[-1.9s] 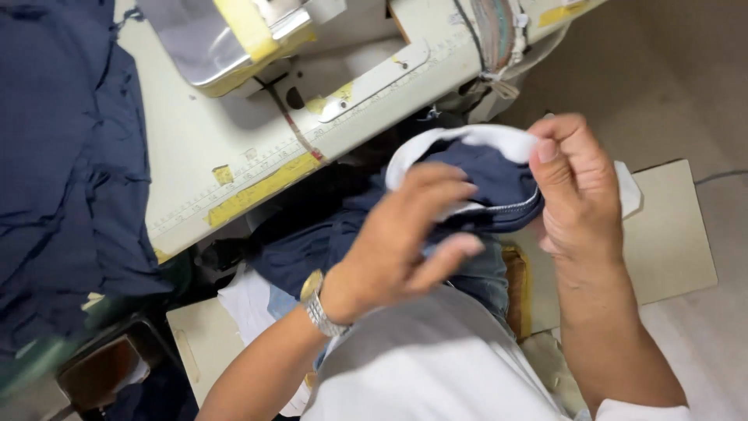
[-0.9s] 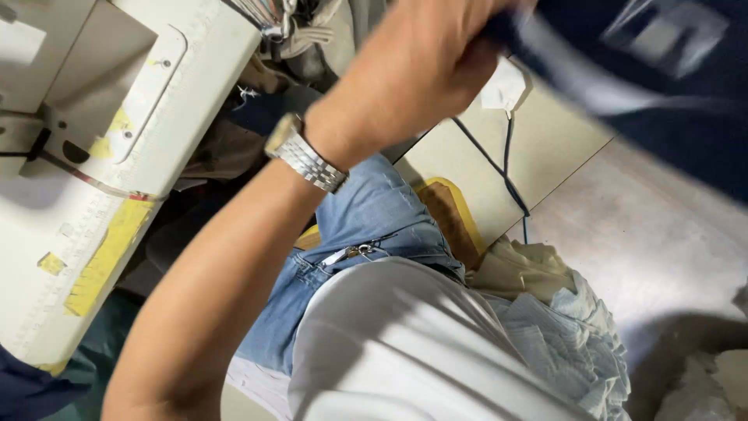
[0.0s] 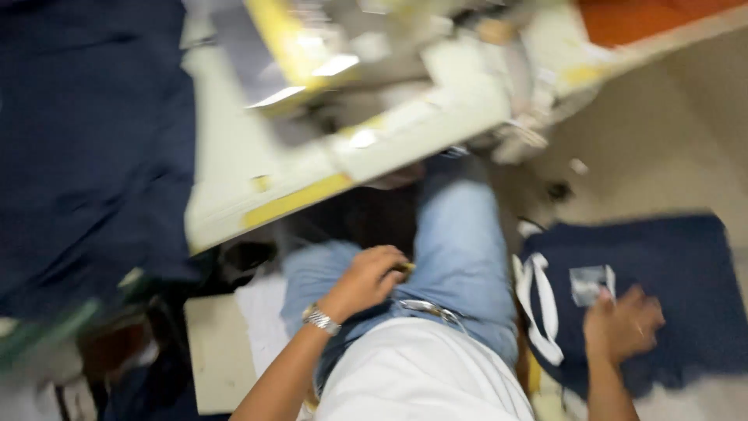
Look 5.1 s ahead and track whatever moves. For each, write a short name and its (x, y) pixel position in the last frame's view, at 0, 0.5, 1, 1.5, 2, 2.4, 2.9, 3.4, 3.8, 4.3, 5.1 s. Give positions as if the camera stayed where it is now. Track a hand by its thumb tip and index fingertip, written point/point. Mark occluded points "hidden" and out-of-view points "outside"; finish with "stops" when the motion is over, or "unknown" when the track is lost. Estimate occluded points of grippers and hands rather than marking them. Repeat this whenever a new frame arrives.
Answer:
navy T-shirt with logo: (88, 152) (111, 138) outside (179, 176) (267, 138) (225, 148) stops
left hand: (393, 268)/(400, 257) (57, 154)/(78, 144) (80, 57)/(91, 74) (34, 98)/(6, 87) outside (149, 141)/(142, 134) (174, 238)/(169, 225) (196, 230)/(200, 227) (213, 240)/(219, 237) (278, 246)/(284, 240) (375, 252)/(378, 251)

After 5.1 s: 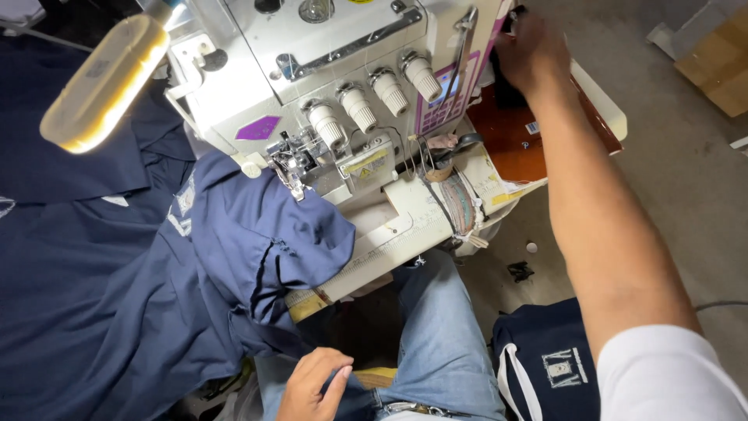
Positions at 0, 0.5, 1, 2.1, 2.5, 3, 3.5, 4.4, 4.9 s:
navy T-shirt with logo: (199, 275) (199, 275) (199, 275) (199, 275) (170, 284) (168, 314) (153, 336) stops
white fabric collar band: hidden hidden (560, 99) (325, 333) (331, 309) (357, 313) (335, 347) (352, 358) (357, 364)
left hand: (349, 367)/(352, 365) (358, 357)/(361, 356) (367, 354)/(372, 353) (326, 325)/(322, 325) (257, 232)/(247, 223) (239, 238)/(254, 225) (329, 335)/(338, 330) (333, 378)/(325, 345) (330, 376)/(329, 361)
right hand: (506, 22)/(505, 40) (489, 54)/(483, 56) (594, 79)/(585, 76) (339, 350)/(337, 293) (330, 266)/(328, 259) (365, 287)/(356, 287) (335, 328)/(335, 280) (372, 331)/(372, 310) (375, 335)/(379, 309)

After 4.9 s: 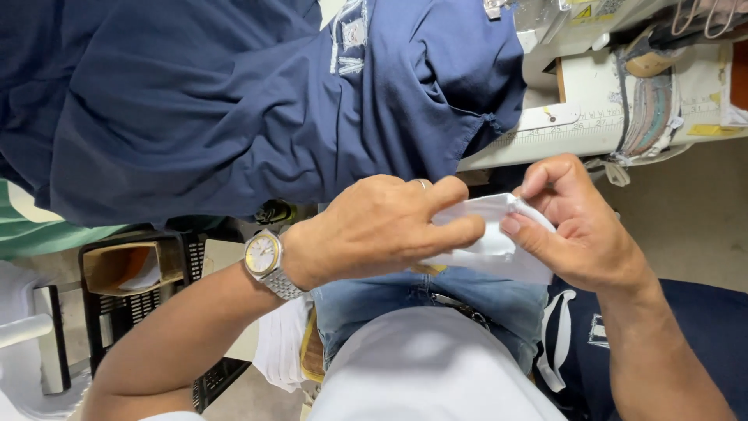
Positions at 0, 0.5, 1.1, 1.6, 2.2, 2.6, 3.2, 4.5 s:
navy T-shirt with logo: (304, 117) (304, 117) (304, 117) (304, 117) (304, 117) (254, 112) (200, 104) (266, 73)
white fabric collar band: (497, 237) (481, 221) (460, 108) (466, 101) (450, 71) (449, 48) (455, 52) (592, 115)
left hand: (462, 237)/(472, 221) (458, 217)/(426, 211) (463, 25)/(465, 18) outside/(462, 3) outside (422, 13)/outside (445, 50)/(435, 43) (415, 78)/(429, 37)
right hand: (509, 220)/(526, 195) (513, 220)/(512, 227) (509, 102)/(503, 113) (503, 103)/(515, 123) (506, 49)/(525, 55) (490, 49)/(486, 32) (474, 116)/(488, 112) (707, 246)/(672, 214)

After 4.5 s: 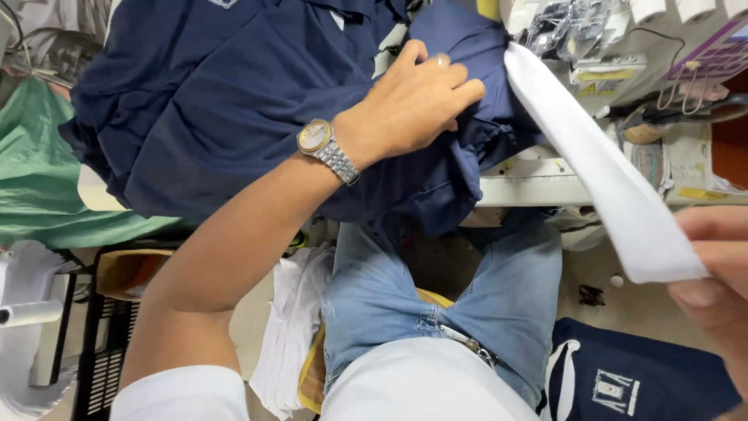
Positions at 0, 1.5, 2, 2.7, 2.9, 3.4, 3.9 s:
navy T-shirt with logo: (327, 111) (312, 92) (293, 99) (315, 132) (303, 127) (309, 115) (329, 115)
white fabric collar band: (596, 164) (471, 80) (467, 98) (516, 82) (522, 70) (484, 33) (487, 69)
left hand: (451, 127)/(468, 97) (417, 182)/(379, 188) (404, 193)/(390, 185) (464, 93)/(464, 89) (482, 73)/(465, 76) (501, 142)/(493, 133) (536, 167)/(538, 158)
right hand: (689, 268)/(660, 244) (457, 137)/(458, 124) (492, 119)/(498, 122) (509, 171)/(508, 178) (510, 147)/(506, 151) (510, 130)/(500, 134) (548, 128)/(533, 95)

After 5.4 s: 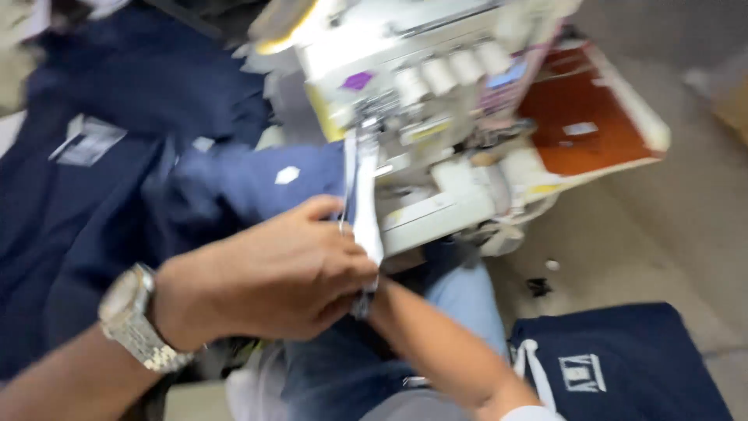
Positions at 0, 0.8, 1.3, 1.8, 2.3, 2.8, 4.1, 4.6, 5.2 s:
navy T-shirt with logo: (199, 199) (173, 210) (197, 195) (245, 238) (244, 228) (229, 208) (219, 226) (234, 218) (254, 208)
white fabric collar band: (365, 199) (319, 189) (354, 174) (368, 155) (361, 140) (382, 163) hidden hidden (378, 145)
left hand: (352, 297)/(344, 299) (271, 309)/(238, 306) (278, 296)/(246, 301) (283, 158)/(255, 164) (298, 154)/(246, 159) (343, 184)/(344, 187) (323, 224)/(302, 215) unknown
right hand: (320, 275)/(317, 258) (338, 215)/(336, 195) (388, 230)/(385, 226) (393, 213)/(396, 220) (385, 195)/(387, 203) (404, 224)/(409, 233) unknown

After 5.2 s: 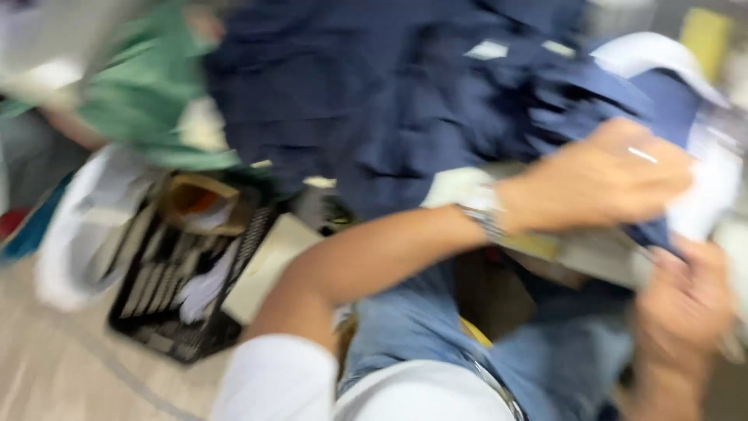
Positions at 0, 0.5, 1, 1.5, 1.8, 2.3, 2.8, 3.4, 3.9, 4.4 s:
navy T-shirt with logo: (479, 117) (500, 141) (502, 143) (503, 141) (497, 143) (494, 137) (494, 139) (453, 128) (428, 125) (482, 199)
white fabric collar band: (695, 140) (721, 176) (724, 177) (720, 178) (722, 177) (715, 181) (715, 178) (695, 77) (621, 57) (731, 280)
left hand: (655, 202)/(663, 201) (674, 184)/(712, 187) (676, 181)/(712, 195) (653, 183)/(710, 192) (656, 174)/(705, 183) (661, 167)/(712, 176) (669, 175)/(710, 184) (630, 178)/(675, 173) (595, 134)/(637, 115) (676, 359)/(733, 329)
right hand: (652, 242)/(655, 232) (665, 257)/(655, 248) (667, 258)/(664, 250) (668, 255)/(669, 246) (672, 255)/(670, 247) (671, 251)/(670, 244) (667, 254)/(666, 246) (697, 216)/(688, 212) (677, 230)/(678, 214) outside

